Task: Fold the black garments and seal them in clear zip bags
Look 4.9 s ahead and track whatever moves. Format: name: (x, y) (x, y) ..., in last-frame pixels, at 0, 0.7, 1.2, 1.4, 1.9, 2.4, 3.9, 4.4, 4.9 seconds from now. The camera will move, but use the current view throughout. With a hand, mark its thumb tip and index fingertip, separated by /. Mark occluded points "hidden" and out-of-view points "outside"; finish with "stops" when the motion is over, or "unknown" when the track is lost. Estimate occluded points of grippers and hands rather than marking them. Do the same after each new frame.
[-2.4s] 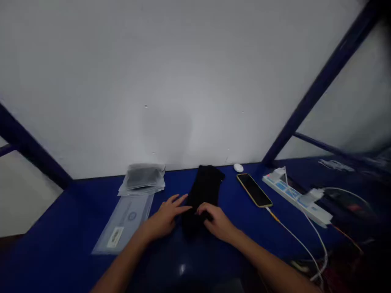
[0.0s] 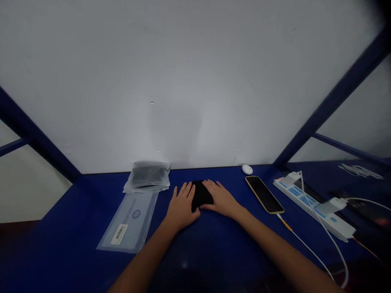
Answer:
black garment: (200, 195) (205, 194) (199, 194) (202, 193) (215, 182) (214, 184) (200, 204) (200, 196) (199, 196)
clear zip bag with barcode label: (129, 221) (129, 221) (129, 221) (130, 219) (191, 203) (188, 185) (190, 181) (194, 182) (191, 181)
left hand: (196, 206)/(197, 186) (197, 194)/(192, 186) (164, 202)/(160, 202) (152, 214)/(148, 214) (200, 216)/(200, 220) (191, 199)/(191, 195) (188, 193)/(192, 193) (186, 194)/(188, 196) (190, 196)/(193, 196)
right hand: (201, 207)/(200, 182) (201, 208)/(195, 185) (207, 200)/(192, 185) (210, 199)/(197, 183) (223, 188)/(218, 173) (220, 189)/(215, 175) (206, 200)/(196, 191) (210, 195)/(199, 186) (202, 201)/(194, 189)

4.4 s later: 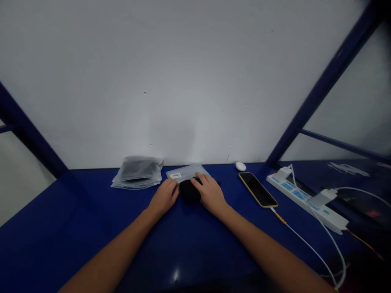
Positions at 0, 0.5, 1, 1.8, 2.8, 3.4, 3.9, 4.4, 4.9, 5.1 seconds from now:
black garment: (192, 190) (192, 189) (192, 186) (190, 184) (193, 177) (196, 177) (188, 176) (187, 179) (174, 172) (176, 171)
clear zip bag with barcode label: (186, 175) (183, 174) (183, 175) (184, 176) (191, 177) (194, 177) (188, 177) (187, 177) (175, 171) (177, 172)
left hand: (178, 187)/(179, 189) (181, 188)/(185, 188) (184, 190)/(186, 191) (173, 187)/(180, 181) (197, 187)/(199, 183) (203, 181)/(203, 181) (183, 195)/(183, 190) (179, 192)/(180, 191) (180, 198)/(177, 201) (180, 197)/(177, 201)
right hand: (202, 189)/(191, 179) (194, 195)/(186, 182) (193, 191)/(187, 178) (206, 184)/(205, 179) (208, 189)/(207, 189) (213, 191)/(208, 187) (194, 169)/(195, 167) (180, 185)/(181, 167) (167, 178)/(170, 162) (186, 184)/(185, 175)

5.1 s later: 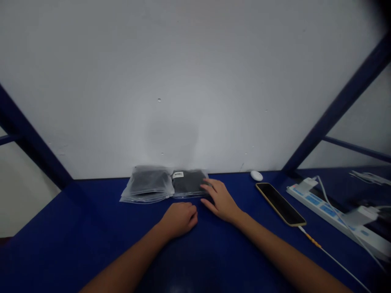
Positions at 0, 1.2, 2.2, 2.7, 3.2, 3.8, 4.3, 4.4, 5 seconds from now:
black garment: (188, 182) (188, 182) (198, 196) (211, 209) (207, 218) (209, 227) (216, 232) (221, 222) (221, 190)
clear zip bag with barcode label: (189, 184) (189, 184) (198, 196) (211, 210) (209, 219) (211, 230) (216, 237) (215, 230) (205, 240)
left hand: (196, 214)/(192, 218) (190, 231)/(197, 220) (170, 196)/(168, 179) (188, 216)/(192, 211) (197, 250)/(196, 254) (190, 216)/(183, 223) (188, 211)/(184, 225) (186, 210)/(182, 223) (176, 211)/(170, 217)
right hand: (202, 200)/(200, 188) (221, 193)/(220, 183) (211, 198)/(202, 194) (225, 192)/(227, 190) (216, 206)/(216, 204) (213, 218)/(209, 211) (225, 226)/(214, 214) (225, 213)/(218, 206) (229, 188)/(231, 185)

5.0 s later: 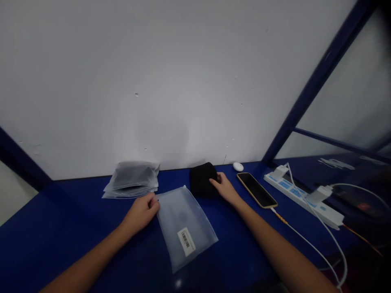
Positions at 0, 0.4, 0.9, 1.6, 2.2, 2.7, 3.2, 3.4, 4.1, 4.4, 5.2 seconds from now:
black garment: (203, 180) (203, 181) (201, 181) (198, 182) (190, 189) (187, 196) (205, 206) (213, 204) (202, 188) (201, 192) (204, 195)
clear zip bag with barcode label: (185, 225) (183, 230) (151, 234) (118, 225) (112, 226) (117, 222) stops
left hand: (159, 202)/(153, 208) (195, 222)/(195, 200) (168, 247)/(178, 215) (129, 229)/(140, 209) (150, 216)/(153, 200) (184, 211)/(175, 186) (182, 192)/(188, 181) (212, 207)/(211, 187) (186, 194)/(188, 180) (191, 207)/(189, 203) (182, 167)/(183, 168)
right hand: (210, 178)/(213, 176) (214, 176)/(218, 167) (199, 191)/(198, 174) (196, 197)/(195, 178) (194, 202)/(187, 187) (191, 185)/(187, 183) (216, 186)/(217, 183) (216, 187)/(216, 185) (214, 185)/(212, 177) (224, 202)/(219, 198) (225, 171)/(220, 172)

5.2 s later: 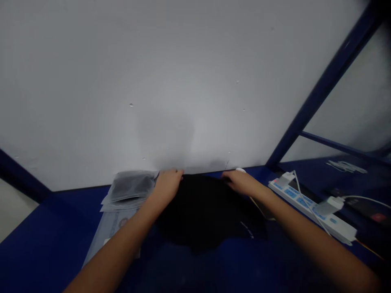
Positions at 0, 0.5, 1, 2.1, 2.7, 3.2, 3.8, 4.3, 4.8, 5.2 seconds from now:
plain frosted zip bag: (131, 186) (131, 186) (131, 186) (131, 186) (129, 189) (182, 207) (192, 203) stops
small folded black garment: (131, 187) (131, 187) (131, 187) (131, 187) (131, 186) (184, 208) (194, 206) stops
left hand: (181, 179)/(183, 179) (191, 203)/(188, 190) (181, 194)/(176, 184) (122, 209)/(130, 200) (119, 211)/(99, 194) (130, 218)/(124, 196) (188, 236)/(186, 195) (187, 215)/(185, 197) (172, 198)/(171, 193) (174, 199)/(172, 195)
right hand: (227, 181)/(222, 182) (204, 193)/(206, 182) (200, 191)/(205, 179) (165, 192)/(165, 183) (142, 179)/(138, 178) (195, 210)/(189, 208) (205, 197)/(206, 200) (199, 211)/(191, 194) (200, 218)/(187, 201) (205, 207)/(196, 204)

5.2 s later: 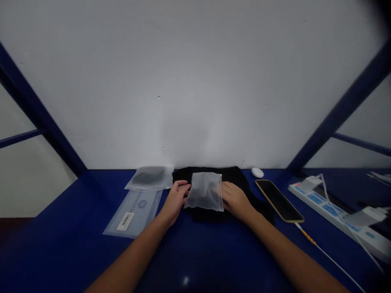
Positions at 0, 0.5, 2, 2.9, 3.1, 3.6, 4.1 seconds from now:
plain frosted zip bag: (205, 191) (199, 203) (197, 201) (187, 197) (187, 195) (163, 198) (131, 232)
small folded black garment: (206, 192) (202, 201) (204, 196) (231, 178) (229, 183) hidden hidden
left hand: (189, 185)/(187, 182) (190, 185)/(189, 195) (182, 187)/(183, 191) (169, 173)/(168, 179) (168, 172)/(168, 176) (146, 168)/(149, 170) (131, 208)/(130, 190)
right hand: (218, 197)/(210, 193) (215, 211)/(210, 214) (226, 190)/(222, 183) (241, 180)/(241, 180) (242, 181)/(239, 178) (224, 192)/(220, 186) (164, 225)/(154, 214)

